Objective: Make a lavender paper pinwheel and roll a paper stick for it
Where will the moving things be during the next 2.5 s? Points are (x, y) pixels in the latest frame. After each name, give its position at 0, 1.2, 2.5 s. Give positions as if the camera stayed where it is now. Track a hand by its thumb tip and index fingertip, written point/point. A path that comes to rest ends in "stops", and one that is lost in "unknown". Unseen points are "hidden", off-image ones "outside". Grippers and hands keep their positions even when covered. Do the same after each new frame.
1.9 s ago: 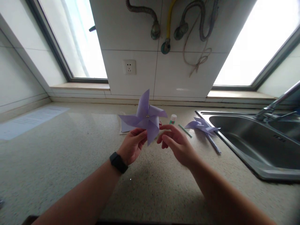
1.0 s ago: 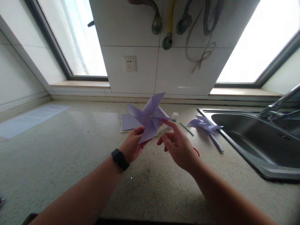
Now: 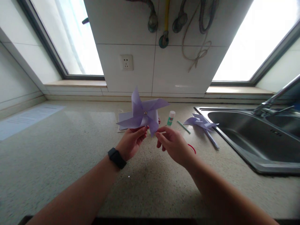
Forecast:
right hand: (156, 133)/(155, 134) (162, 132)/(160, 120) (163, 127)/(163, 129)

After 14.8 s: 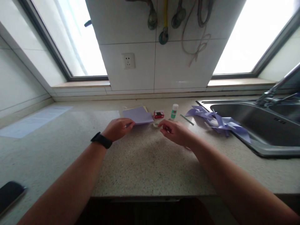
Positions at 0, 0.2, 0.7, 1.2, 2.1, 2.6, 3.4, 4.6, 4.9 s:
square lavender paper sheet: (139, 116) (140, 118) (148, 129) (149, 129) (146, 129) (151, 140) (154, 141) (152, 143) (152, 144)
left hand: (134, 125)/(135, 126) (136, 127)/(137, 130) (139, 131)/(141, 134) (134, 127)/(137, 129) (132, 128)/(132, 126) stops
right hand: (162, 131)/(159, 128) (162, 131)/(158, 123) (165, 129)/(161, 122) (165, 132)/(160, 129) (155, 151)/(148, 137) (156, 155)/(152, 145) (158, 143)/(154, 139) (158, 153)/(155, 143) (159, 156)/(155, 150)

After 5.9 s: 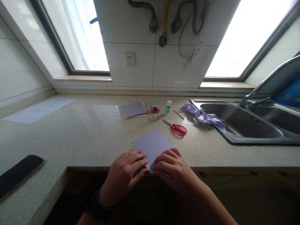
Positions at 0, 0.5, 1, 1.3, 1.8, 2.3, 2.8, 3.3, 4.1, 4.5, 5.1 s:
left hand: (145, 169)/(150, 161) (145, 164)/(150, 161) (146, 166)/(151, 158) (148, 167)/(153, 163) (149, 169)/(154, 166) (150, 169)/(154, 168) (149, 171)/(154, 169) (151, 167)/(153, 168) (150, 168)/(153, 167) (150, 169)/(152, 169) (149, 169)/(153, 166)
right hand: (155, 172)/(153, 171) (157, 166)/(152, 165) (155, 165)/(154, 164) (154, 167)/(155, 167) (155, 166)/(155, 167) (155, 168)/(157, 170) (156, 169)/(157, 171) (156, 165)/(158, 169) (156, 165)/(155, 165) (156, 166)/(157, 170) (155, 166)/(157, 169)

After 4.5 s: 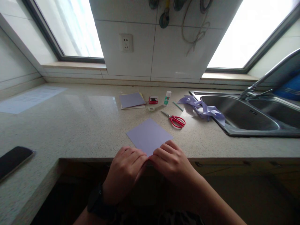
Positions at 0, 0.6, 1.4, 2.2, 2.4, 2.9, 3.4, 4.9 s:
square lavender paper sheet: (150, 136) (150, 135) (148, 135) (144, 134) (144, 134) (143, 135) (143, 134) (144, 133)
left hand: (146, 161)/(149, 160) (146, 161)/(150, 157) (146, 158)/(146, 161) (142, 160)/(147, 155) (141, 160)/(147, 154) (141, 160)/(148, 154) (140, 159)/(146, 152) (142, 170)/(138, 135)
right hand: (153, 158)/(153, 162) (152, 157)/(153, 160) (151, 156)/(154, 158) (152, 156)/(150, 156) (152, 158)/(150, 157) (151, 158)/(149, 157) (152, 161)/(147, 152) (146, 169)/(146, 144)

